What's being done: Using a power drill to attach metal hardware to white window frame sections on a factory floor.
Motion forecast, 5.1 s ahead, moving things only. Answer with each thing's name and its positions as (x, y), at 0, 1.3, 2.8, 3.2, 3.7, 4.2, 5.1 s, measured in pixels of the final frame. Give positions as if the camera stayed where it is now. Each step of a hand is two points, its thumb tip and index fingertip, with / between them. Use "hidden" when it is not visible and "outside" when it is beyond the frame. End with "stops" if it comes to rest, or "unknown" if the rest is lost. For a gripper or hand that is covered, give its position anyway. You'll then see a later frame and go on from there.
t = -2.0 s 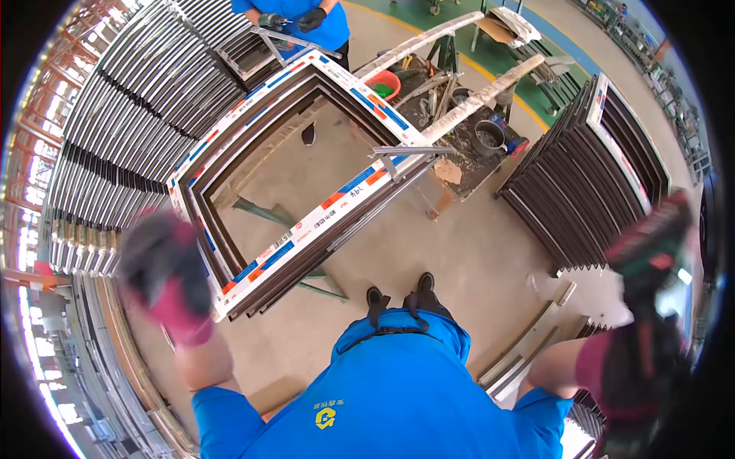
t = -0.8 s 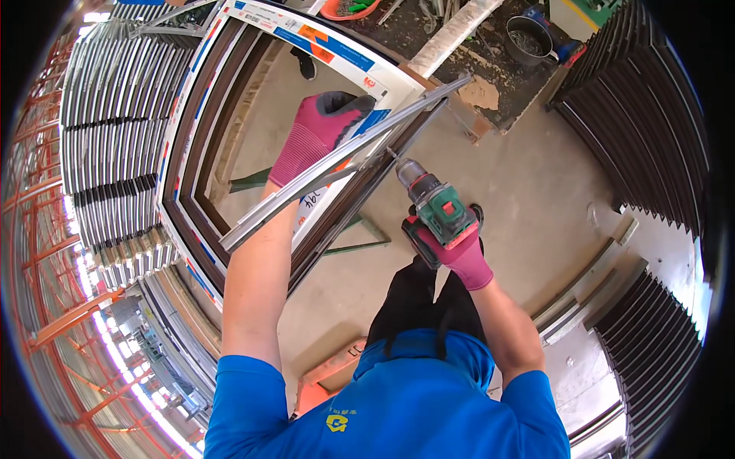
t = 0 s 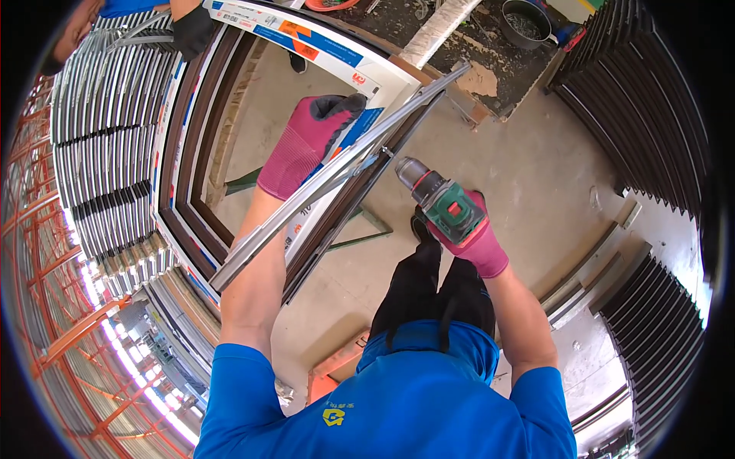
green cordless drill: (443, 204) (437, 207) (405, 338) (409, 332) (416, 303) (411, 256) (398, 251)
metal hinge arm: (341, 163) (334, 145) (321, 156) (321, 156) (321, 156) (324, 132) (317, 123)
white window frame: (273, 138) (266, 132) (260, 163) (260, 163) (260, 163) (261, 157) (259, 154)
small silver screw: hidden hidden (359, 279) (361, 275) (366, 228) (356, 193) (344, 197)
left hand: (360, 106)/(354, 112) (338, 93)/(338, 103) (342, 274)/(355, 252) (344, 270)/(360, 248) (347, 249)/(361, 226) (246, 150)/(261, 137) (293, 127)/(303, 131)
right hand: (431, 223)/(432, 203) (433, 230)/(435, 187) (400, 349)/(399, 324) (404, 343)/(403, 319) (401, 306)/(401, 285) (395, 269)/(394, 251) (379, 263)/(381, 248)

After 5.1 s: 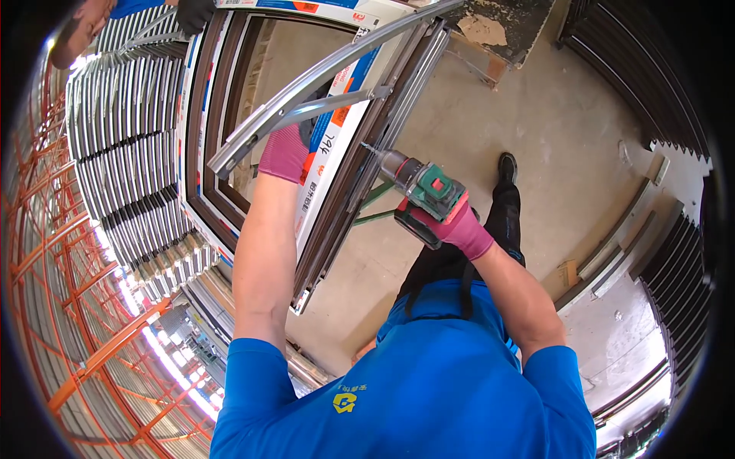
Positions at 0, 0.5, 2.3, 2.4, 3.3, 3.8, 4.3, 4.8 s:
green cordless drill: (427, 190) (428, 192) (498, 26) stops
blue cordless drill: hidden hidden outside outside (562, 75) (499, 115) (494, 111) (489, 114)
metal hinge arm: (327, 71) (343, 69) (408, 38) (411, 31) (382, 41) (355, 74) (373, 46) (364, 61)
white window frame: (279, 126) (275, 121) (261, 123) (262, 119) (273, 114) (264, 126) (263, 116) (257, 123)
left hand: (307, 87)/(318, 91) (284, 90)/(298, 91) (297, 107)/(300, 106) (299, 101)/(303, 99) (354, 43)/(341, 68) (339, 46)/(334, 63) (358, 31)/(344, 60) (339, 50)/(335, 63)
right hand: (410, 211)/(410, 194) (415, 220)/(417, 195) outside outside (556, 115)/(551, 85) (490, 145)/(483, 99) (484, 140)/(480, 95) (477, 137)/(476, 94)

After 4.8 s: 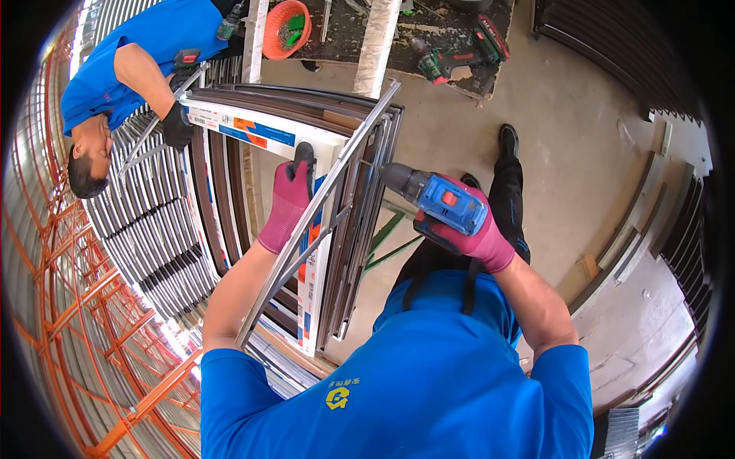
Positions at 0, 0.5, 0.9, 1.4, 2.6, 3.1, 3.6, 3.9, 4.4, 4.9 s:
left hand: (303, 160)/(305, 167) (304, 165)/(300, 169) (305, 165)/(301, 168) (305, 165)/(301, 167) (304, 165)/(299, 168) (303, 165)/(299, 166) (302, 166)/(299, 168) (299, 167)/(298, 169) (302, 164)/(305, 176) (297, 154)/(302, 186)
right hand: (431, 231)/(428, 184) (430, 226)/(426, 183) (432, 225)/(428, 179) (429, 224)/(426, 179) (436, 225)/(427, 175) (436, 223)/(426, 175) (434, 222)/(426, 175) (428, 218)/(419, 171) (438, 222)/(432, 172) (445, 218)/(441, 166)

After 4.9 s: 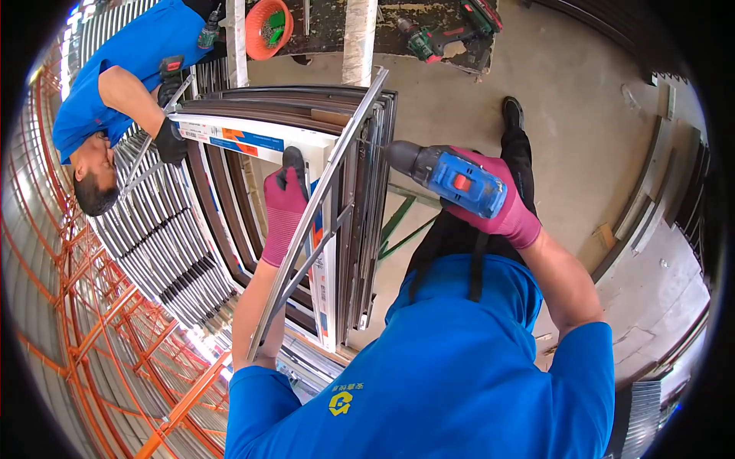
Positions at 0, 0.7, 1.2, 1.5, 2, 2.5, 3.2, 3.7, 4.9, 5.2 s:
blue cordless drill: (456, 180) (454, 176) (452, 175) (450, 173) (450, 169) (449, 169) (449, 170) (449, 168) (445, 167) (453, 158)
right hand: (451, 207)/(441, 153) (441, 202)/(433, 159) (444, 204)/(433, 155) (442, 203)/(432, 153) (441, 198)/(431, 149) (444, 200)/(431, 151) (442, 199)/(430, 151) (440, 197)/(429, 146) (441, 194)/(427, 147) (449, 186)/(433, 144)

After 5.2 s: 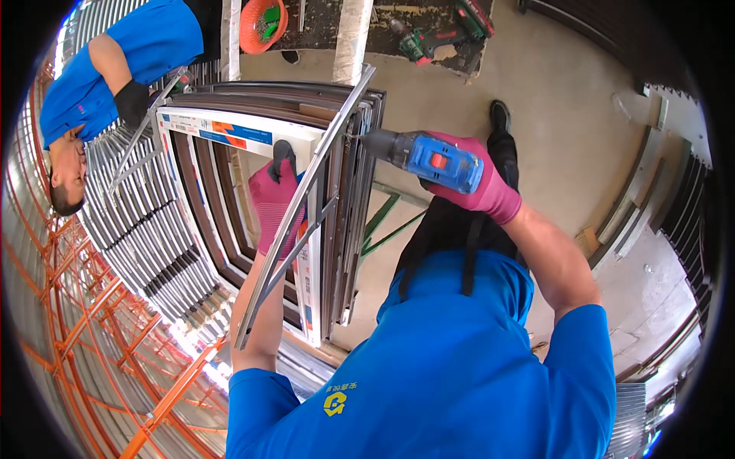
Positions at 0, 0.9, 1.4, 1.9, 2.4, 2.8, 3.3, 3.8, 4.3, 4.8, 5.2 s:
blue cordless drill: (434, 160) outside outside hidden hidden hidden hidden hidden hidden outside outside
metal hinge arm: (296, 200) (345, 222) (382, 226) (359, 135) (359, 135) (372, 237) (341, 289) (333, 277) (343, 211) stops
white window frame: (241, 213) (251, 214) (265, 213) (294, 200) (286, 214) (283, 233) (285, 232) (268, 232) (287, 219) (298, 188) (296, 187)
left hand: (287, 156)/(291, 175) (311, 191)/(306, 201) (331, 146)/(329, 178) (320, 115)/(318, 119) (265, 119)/(266, 114) (303, 230)/(293, 216) (334, 311)/(306, 306) (322, 315)/(309, 312) (315, 319)/(314, 315) (308, 322)/(303, 318) (305, 342)/(305, 333)
right hand: (430, 186)/(415, 146) outside outside (311, 368)/(283, 360) (338, 296)/(313, 286) (338, 293)/(305, 282) (335, 290)/(303, 291) (349, 307)/(312, 306) (500, 205)/(492, 188) (487, 158)/(484, 140) (450, 52)/(424, 27)

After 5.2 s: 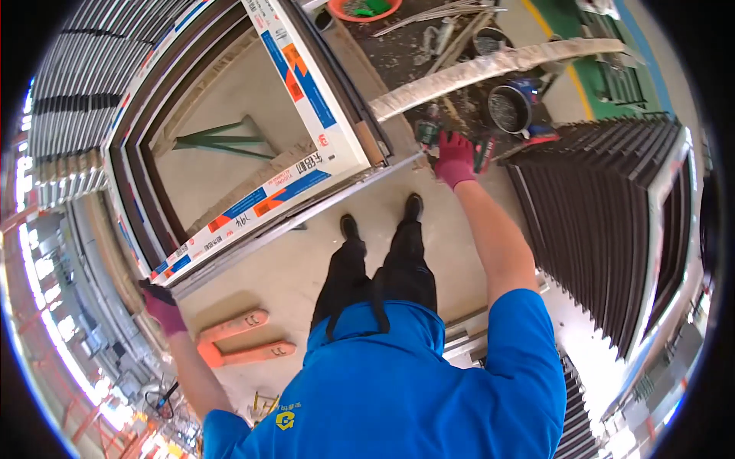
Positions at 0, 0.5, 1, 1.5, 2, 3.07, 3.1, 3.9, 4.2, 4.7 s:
green cordless drill: (451, 145) (456, 182) (482, 282) (507, 250) (524, 245) (430, 284) (422, 287) (367, 237) (376, 234) (371, 225)
metal hinge arm: (316, 209) (316, 209) (316, 209) (316, 209) (316, 209) (316, 209) (316, 209) (261, 158) (263, 164) (259, 169)
small silver screw: hidden hidden (430, 217) (479, 186) (492, 191) (380, 231) (373, 232) (345, 174) (346, 174) (339, 171)
left hand: (140, 287)/(144, 279) (358, 225)/(369, 225) (417, 205)/(441, 187) (477, 191)/(491, 163) (495, 194)/(506, 177) (370, 265)/(381, 255) (354, 271)/(363, 265) (175, 166)/(184, 153) (290, 101)/(297, 110) (303, 131)/(289, 141)
right hand: (437, 153)/(442, 126) (450, 200)/(456, 185) (461, 302)/(467, 282) (492, 276)/(496, 249) (516, 278)/(519, 241) (416, 309)/(428, 282) (407, 315)/(419, 287) (348, 252)/(353, 232) (357, 245)/(361, 229) (355, 237)/(365, 225)

